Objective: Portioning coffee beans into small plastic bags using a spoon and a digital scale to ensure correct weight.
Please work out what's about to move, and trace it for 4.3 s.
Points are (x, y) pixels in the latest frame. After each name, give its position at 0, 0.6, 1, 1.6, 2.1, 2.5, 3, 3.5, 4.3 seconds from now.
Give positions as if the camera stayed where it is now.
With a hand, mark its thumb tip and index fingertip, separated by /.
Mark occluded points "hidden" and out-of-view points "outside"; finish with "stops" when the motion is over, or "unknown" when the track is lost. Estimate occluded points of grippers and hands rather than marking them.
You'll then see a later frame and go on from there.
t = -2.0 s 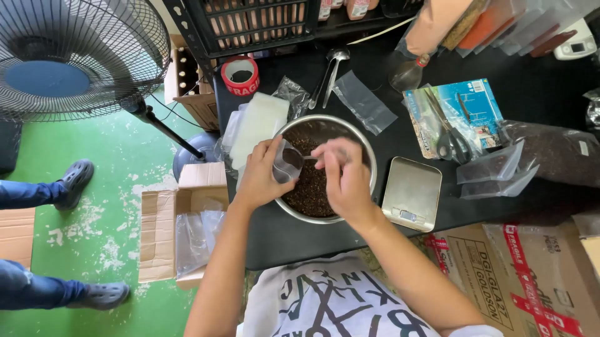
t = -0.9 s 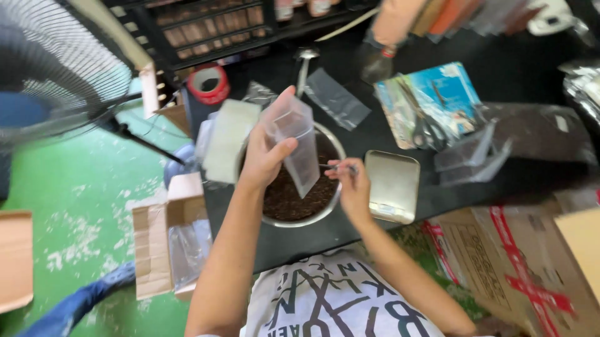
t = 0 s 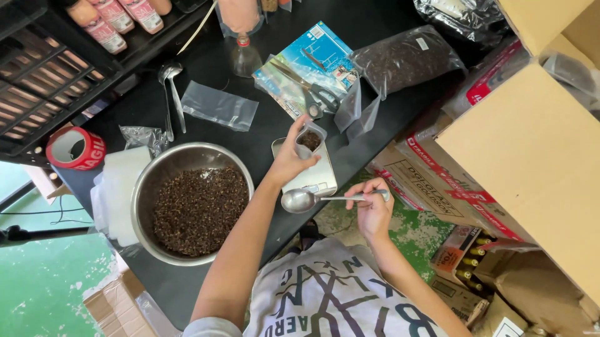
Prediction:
metal spoon: (330, 198) (329, 192) (305, 181) (216, 176) (216, 179) (215, 185) (234, 176) (351, 153) (204, 194)
left hand: (322, 156)/(306, 113) (313, 166)/(278, 113) (276, 156)/(238, 112) (171, 220)/(156, 198) (169, 222)/(162, 201) (170, 223)/(163, 203) (171, 224)/(162, 204) (218, 220)/(219, 200) (172, 225)/(167, 210)
right hand: (365, 192)/(367, 193) (365, 184)/(367, 183) (348, 162)/(342, 159) (247, 157)/(238, 157) (247, 162)/(240, 161) (242, 168)/(235, 168) (276, 159)/(269, 158) (398, 166)/(395, 162) (220, 194)/(218, 196)

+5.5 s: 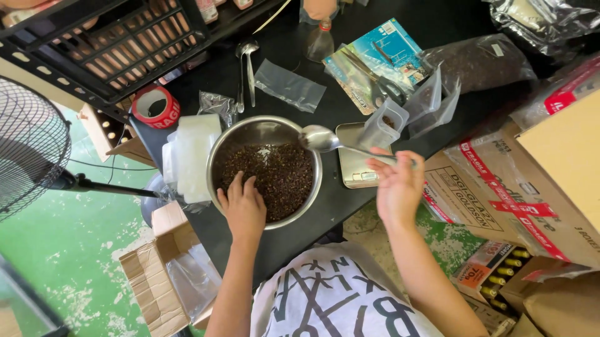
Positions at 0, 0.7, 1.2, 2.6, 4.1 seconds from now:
metal spoon: (352, 148) (307, 152) (280, 159) (340, 148) (269, 163)
small clear plastic bag: (382, 127) (382, 127) (382, 127) (382, 127) (358, 161)
left hand: (253, 189)/(253, 178) (267, 191)/(267, 182) (252, 195)/(253, 187) (256, 195)/(257, 190) (358, 150)/(356, 131)
right hand: (408, 157)/(404, 153) (336, 155)/(329, 155) (306, 156)/(300, 156) (380, 163)/(372, 158) (383, 156)/(383, 156)

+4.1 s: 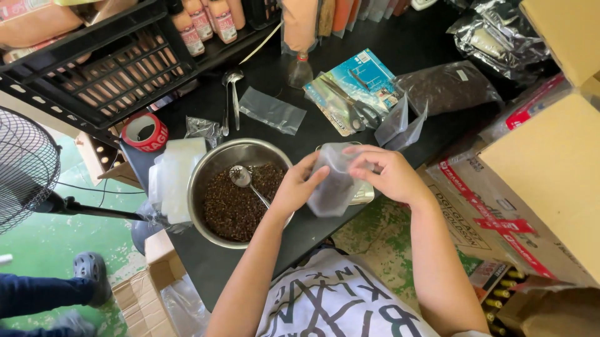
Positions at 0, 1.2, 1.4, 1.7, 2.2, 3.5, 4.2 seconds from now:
small clear plastic bag: (333, 180) (210, 255) (198, 264) (189, 277) (169, 310) (343, 115) (325, 105)
left hand: (330, 169)/(328, 152) (195, 242)/(199, 237) (179, 252)/(181, 248) (168, 261)/(166, 257) (136, 299)/(135, 296) (301, 143)/(299, 129) (173, 181)/(169, 175)
right hand: (350, 174)/(351, 173) (190, 244)/(198, 245) (180, 257)/(192, 253) (177, 266)/(194, 260) (167, 294)/(184, 282) (347, 115)/(350, 122) (229, 188)/(227, 190)

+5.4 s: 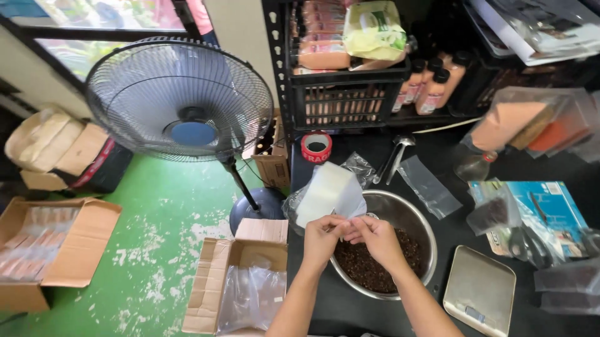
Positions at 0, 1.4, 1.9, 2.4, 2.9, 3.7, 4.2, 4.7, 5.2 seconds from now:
metal spoon: (383, 230) (383, 230) (383, 230) (383, 230) (383, 230) (393, 218) (398, 227) (398, 211) (409, 210)
small clear plastic bag: (333, 198) (314, 236) (319, 230) (333, 236) (314, 250) (323, 257) (313, 242) (344, 224) (321, 249)
left hand: (348, 224)/(348, 221) (286, 245)/(274, 236) (285, 234)/(283, 232) (288, 234)/(294, 233) (339, 257)/(336, 222) (323, 226)/(318, 229) (332, 235)/(316, 210) (349, 248)/(348, 202) (342, 250)/(322, 216)
right hand: (354, 218)/(346, 226) (342, 254)/(336, 227) (333, 248)/(336, 228) (355, 249)/(350, 230) (379, 236)/(380, 233) (425, 218)/(414, 213) (434, 217)/(423, 216) (441, 195)/(429, 194) (433, 200)/(424, 199)

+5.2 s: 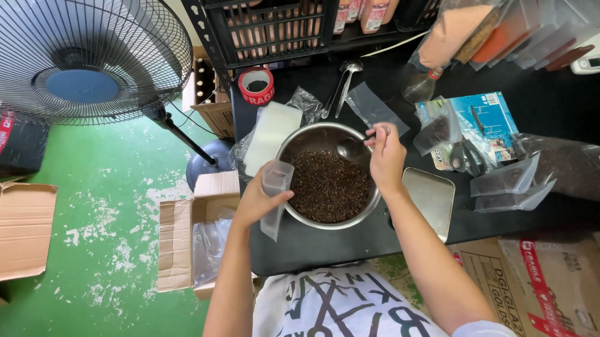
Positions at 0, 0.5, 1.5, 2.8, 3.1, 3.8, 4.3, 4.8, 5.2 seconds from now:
metal spoon: (361, 142) (341, 165) (340, 157) (326, 159) (347, 147) (351, 159) (318, 177) (333, 177) (464, 184)
small clear plastic bag: (275, 197) (272, 198) (284, 180) (292, 171) (271, 190) (276, 179) (287, 166) (263, 190) (374, 166)
left hand: (295, 194)/(272, 162) (290, 194)/(268, 161) (301, 190)/(279, 152) (305, 192)/(286, 147) (293, 188)/(271, 157) (293, 188)/(273, 152) (298, 179)/(275, 144) (257, 176)/(258, 148) (389, 174)/(376, 128)
right hand: (383, 129)/(375, 129) (371, 153)/(363, 153) (376, 135)/(366, 135) (351, 132)/(342, 134) (383, 129)/(375, 129) (399, 148)/(391, 146) (346, 158)/(337, 154) (357, 165)/(348, 164) (489, 205)/(481, 191)

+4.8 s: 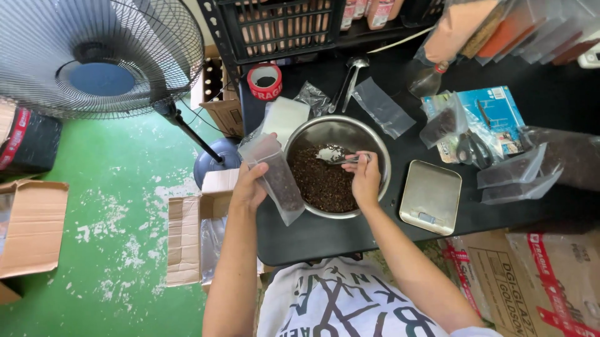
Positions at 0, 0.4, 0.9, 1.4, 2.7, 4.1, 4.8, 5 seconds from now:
metal spoon: (345, 160) (447, 164) (518, 213) (540, 220) (365, 172) (488, 265) (523, 243) (536, 237)
small clear plastic bag: (275, 178) (384, 152) (452, 185) (445, 187) (285, 163) (449, 183) stops
left hand: (270, 163)/(270, 138) (399, 160)/(386, 116) (465, 210)/(461, 161) (448, 213)/(435, 153) (293, 180)/(276, 140) (457, 199)/(461, 160) (450, 214)/(436, 151) (450, 213)/(438, 151)
right hand: (366, 155)/(357, 155) (498, 188)/(490, 177) (554, 246)/(546, 239) (575, 253)/(570, 249) (410, 177)/(405, 173) (511, 230)/(498, 230) (529, 223)/(512, 220) (577, 232)/(559, 223)

